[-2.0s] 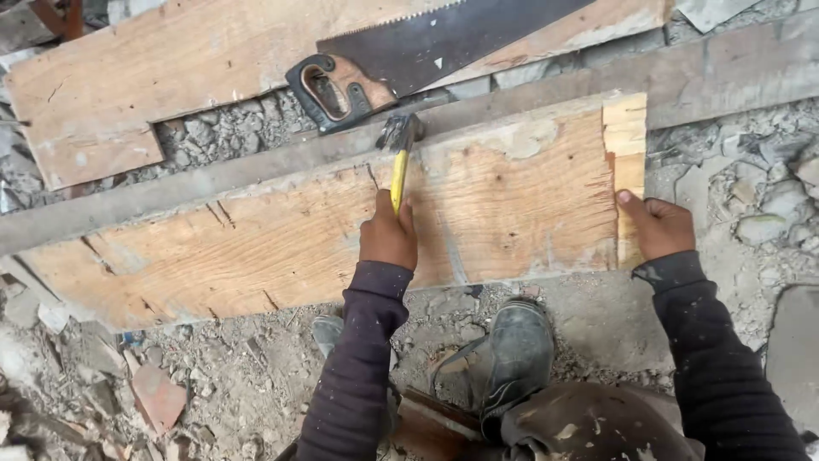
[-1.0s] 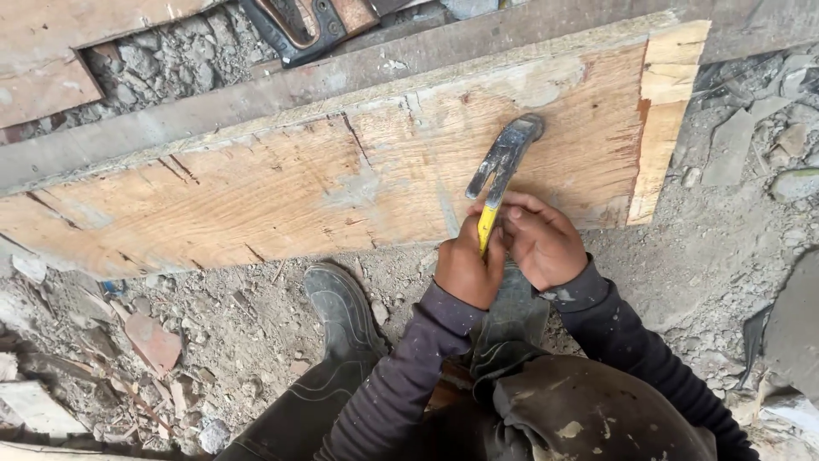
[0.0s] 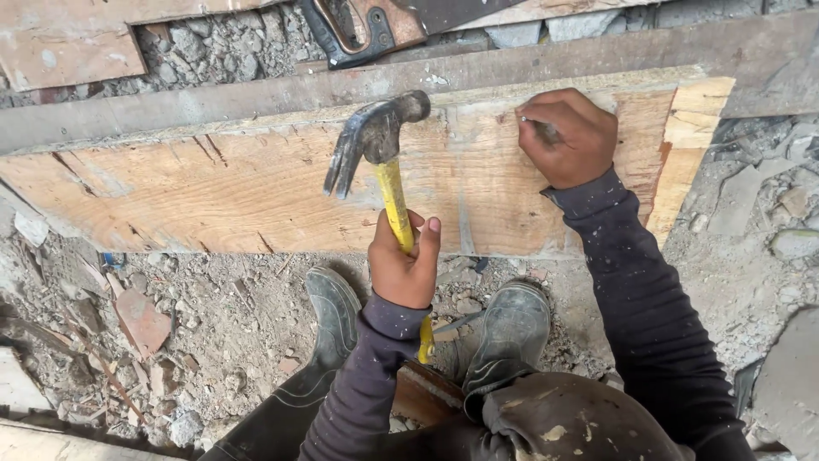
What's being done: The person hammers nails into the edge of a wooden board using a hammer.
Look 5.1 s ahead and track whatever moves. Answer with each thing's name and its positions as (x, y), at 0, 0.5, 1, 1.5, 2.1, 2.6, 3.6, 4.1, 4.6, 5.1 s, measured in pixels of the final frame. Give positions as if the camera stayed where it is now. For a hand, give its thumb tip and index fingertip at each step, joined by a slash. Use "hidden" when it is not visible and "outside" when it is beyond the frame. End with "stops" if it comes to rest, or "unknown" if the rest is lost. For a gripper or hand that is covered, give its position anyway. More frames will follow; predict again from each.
claw hammer with yellow handle: (392, 192) (461, 212) (474, 205) (474, 193) (433, 210) (455, 202) (448, 180) (454, 185) (403, 152) (459, 164)
long plywood board with pale end strip: (358, 177) (358, 177) (358, 177) (358, 177) (358, 179) (354, 201) (328, 187) (322, 178) (324, 181) (316, 185)
left hand: (436, 221)/(422, 226) (464, 229)/(451, 224) (466, 230)/(455, 223) (463, 219)/(452, 214) (443, 232)/(434, 222) (446, 250)/(435, 211) (453, 229)/(430, 219) (455, 255)/(427, 235) (434, 211)/(407, 197) (454, 187)/(425, 170)
right hand: (521, 114)/(525, 111) (517, 114)/(522, 114) (517, 112)/(520, 110) (522, 106)/(522, 103) (665, 169)/(656, 188) (677, 182)/(671, 237) (692, 144)/(695, 182) (687, 138)/(688, 174) (693, 132)/(687, 170) (682, 139)/(681, 176)

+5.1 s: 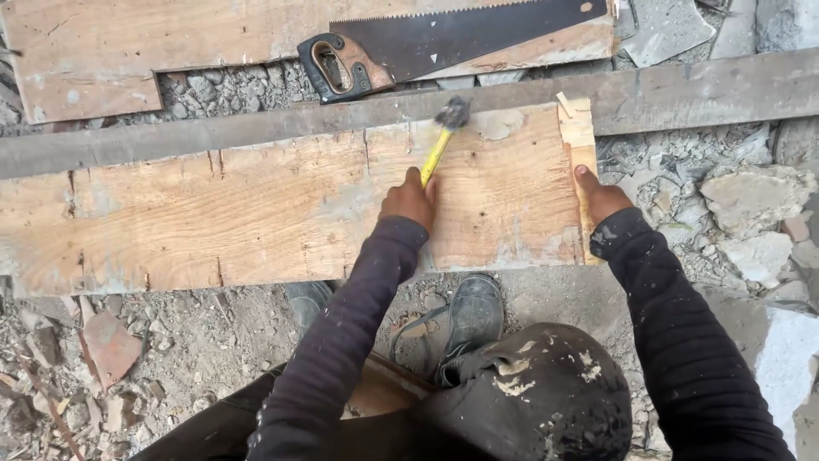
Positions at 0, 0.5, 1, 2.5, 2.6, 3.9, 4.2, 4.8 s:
claw hammer with yellow handle: (436, 151) (435, 158) (403, 151) (474, 148) (488, 145) (482, 151) (474, 135) (468, 137)
left hand: (434, 167)/(413, 158) (432, 177)/(414, 179) (411, 182)/(398, 187) (470, 171)/(451, 174) (479, 167)/(459, 170) (480, 166)/(459, 166) (470, 163)/(448, 164) (463, 157)/(440, 152)
right hand: (580, 169)/(589, 205) (577, 170)/(586, 204) (636, 188)/(643, 179) (526, 111)/(531, 110) (529, 115)/(530, 108) (530, 113)/(533, 104) (549, 111)/(571, 93) (569, 154)/(579, 196)

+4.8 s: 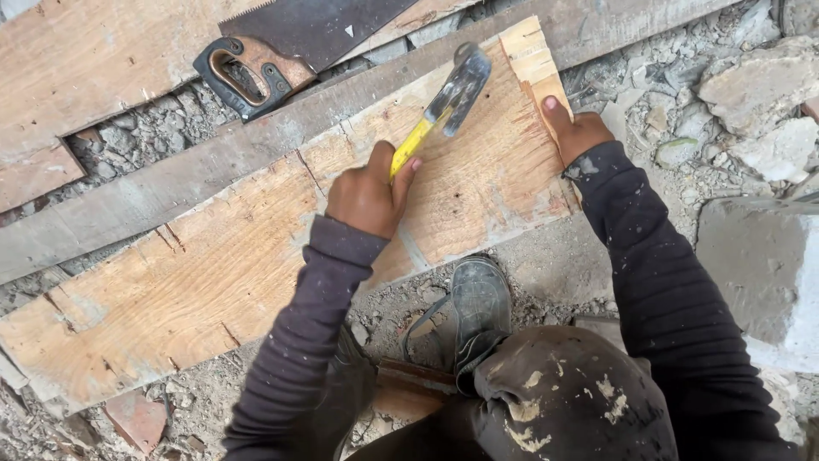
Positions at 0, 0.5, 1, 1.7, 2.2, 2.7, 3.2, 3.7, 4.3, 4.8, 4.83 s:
claw hammer with yellow handle: (417, 136) (443, 137) (422, 106) (440, 115) (367, 81) (379, 83) (462, 92) (411, 66) (427, 109) (425, 117) (422, 94)
long plywood board with pale end strip: (294, 237) (302, 239) (294, 239) (288, 243) (285, 233) (284, 221) (294, 211) (279, 229) (285, 224) (301, 252) (295, 236)
left hand: (417, 164)/(389, 162) (451, 171)/(446, 172) (426, 160)/(414, 161) (455, 133)/(437, 128) (397, 156)/(393, 147) (418, 146)/(412, 145) (450, 117)/(440, 118) (416, 113)/(408, 127) (427, 142)/(415, 149) stops
right hand: (546, 102)/(567, 144) (553, 99)/(573, 137) (547, 94)/(579, 122) (547, 85)/(578, 115) (550, 84)/(577, 112) (551, 69)/(575, 104) (556, 67)/(581, 94) (539, 65)/(568, 92) (529, 79)/(556, 110) (518, 82)/(555, 98) (518, 84)/(554, 99)

